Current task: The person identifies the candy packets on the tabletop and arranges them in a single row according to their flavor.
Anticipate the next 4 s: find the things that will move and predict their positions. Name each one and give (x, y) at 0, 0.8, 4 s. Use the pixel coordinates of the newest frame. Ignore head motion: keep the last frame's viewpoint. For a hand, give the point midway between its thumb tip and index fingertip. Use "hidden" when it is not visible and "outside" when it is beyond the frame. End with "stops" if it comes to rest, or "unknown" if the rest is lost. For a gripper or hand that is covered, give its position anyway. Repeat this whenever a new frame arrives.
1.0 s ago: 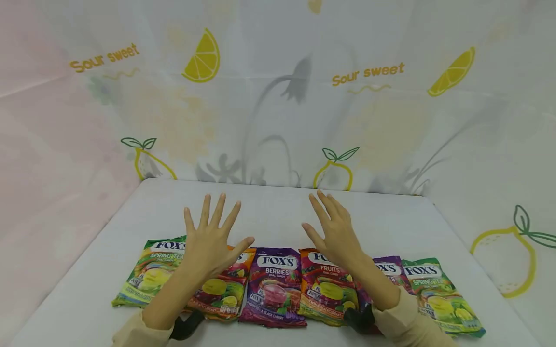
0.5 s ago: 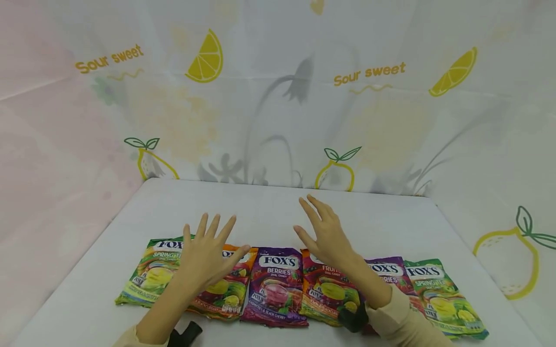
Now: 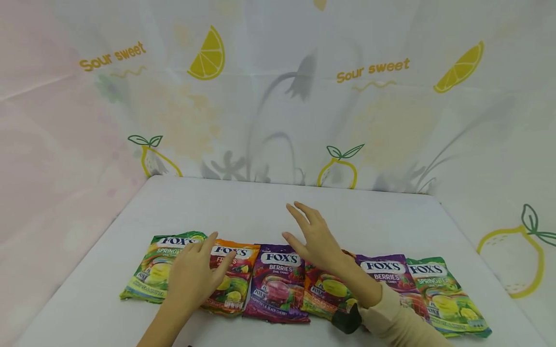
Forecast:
left hand: (220, 245) (178, 269) unknown
right hand: (281, 220) (238, 239) (181, 263)

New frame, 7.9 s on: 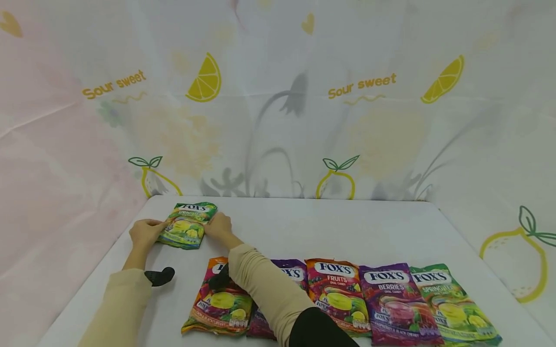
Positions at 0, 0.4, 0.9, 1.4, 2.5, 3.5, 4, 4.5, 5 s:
left hand: (157, 225) (154, 225) (160, 223) (179, 226) (189, 242) (210, 244) (220, 246) (228, 245) (238, 245)
right hand: (201, 230) (201, 227) (199, 225) (200, 231) (217, 239) (233, 237) (239, 237) (247, 234) (255, 234)

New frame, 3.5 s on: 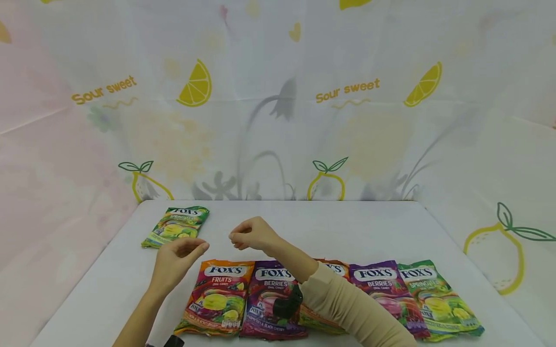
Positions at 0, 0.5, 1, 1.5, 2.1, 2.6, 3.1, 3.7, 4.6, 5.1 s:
left hand: (201, 246) (211, 247) (220, 247) (229, 247) (239, 247) (245, 252) (256, 256) (266, 255) (280, 256) (285, 257)
right hand: (224, 238) (230, 238) (238, 235) (246, 235) (255, 235) (261, 236) (269, 240) (280, 243) (294, 247) (300, 248)

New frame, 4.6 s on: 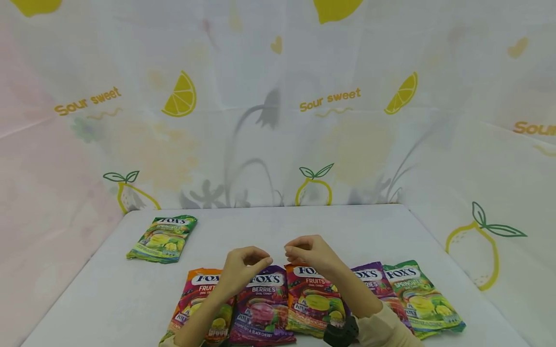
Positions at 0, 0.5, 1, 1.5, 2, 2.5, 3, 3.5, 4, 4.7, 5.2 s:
left hand: (266, 260) (271, 261) (273, 259) (274, 259) (279, 258) (284, 259) (293, 262) (301, 264) (314, 268) (329, 272) (338, 276)
right hand: (280, 251) (286, 252) (294, 252) (297, 254) (301, 255) (307, 256) (319, 259) (334, 261) (344, 263) (355, 268) (365, 269)

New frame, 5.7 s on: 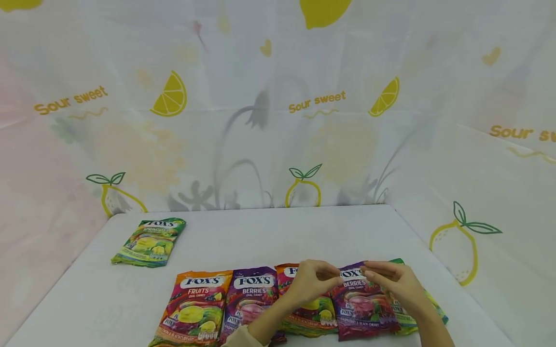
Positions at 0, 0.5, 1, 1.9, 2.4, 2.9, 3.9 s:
left hand: (339, 279) (349, 282) (356, 286) (370, 288) (378, 290) (385, 293) (400, 297)
right hand: (362, 268) (370, 270) (378, 271) (393, 273) (400, 273) (405, 275) (415, 281)

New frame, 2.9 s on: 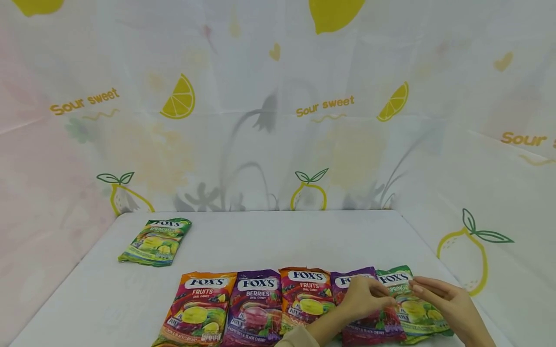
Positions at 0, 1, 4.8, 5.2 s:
left hand: (390, 300) (405, 305) unknown
right hand: (411, 282) (421, 289) unknown

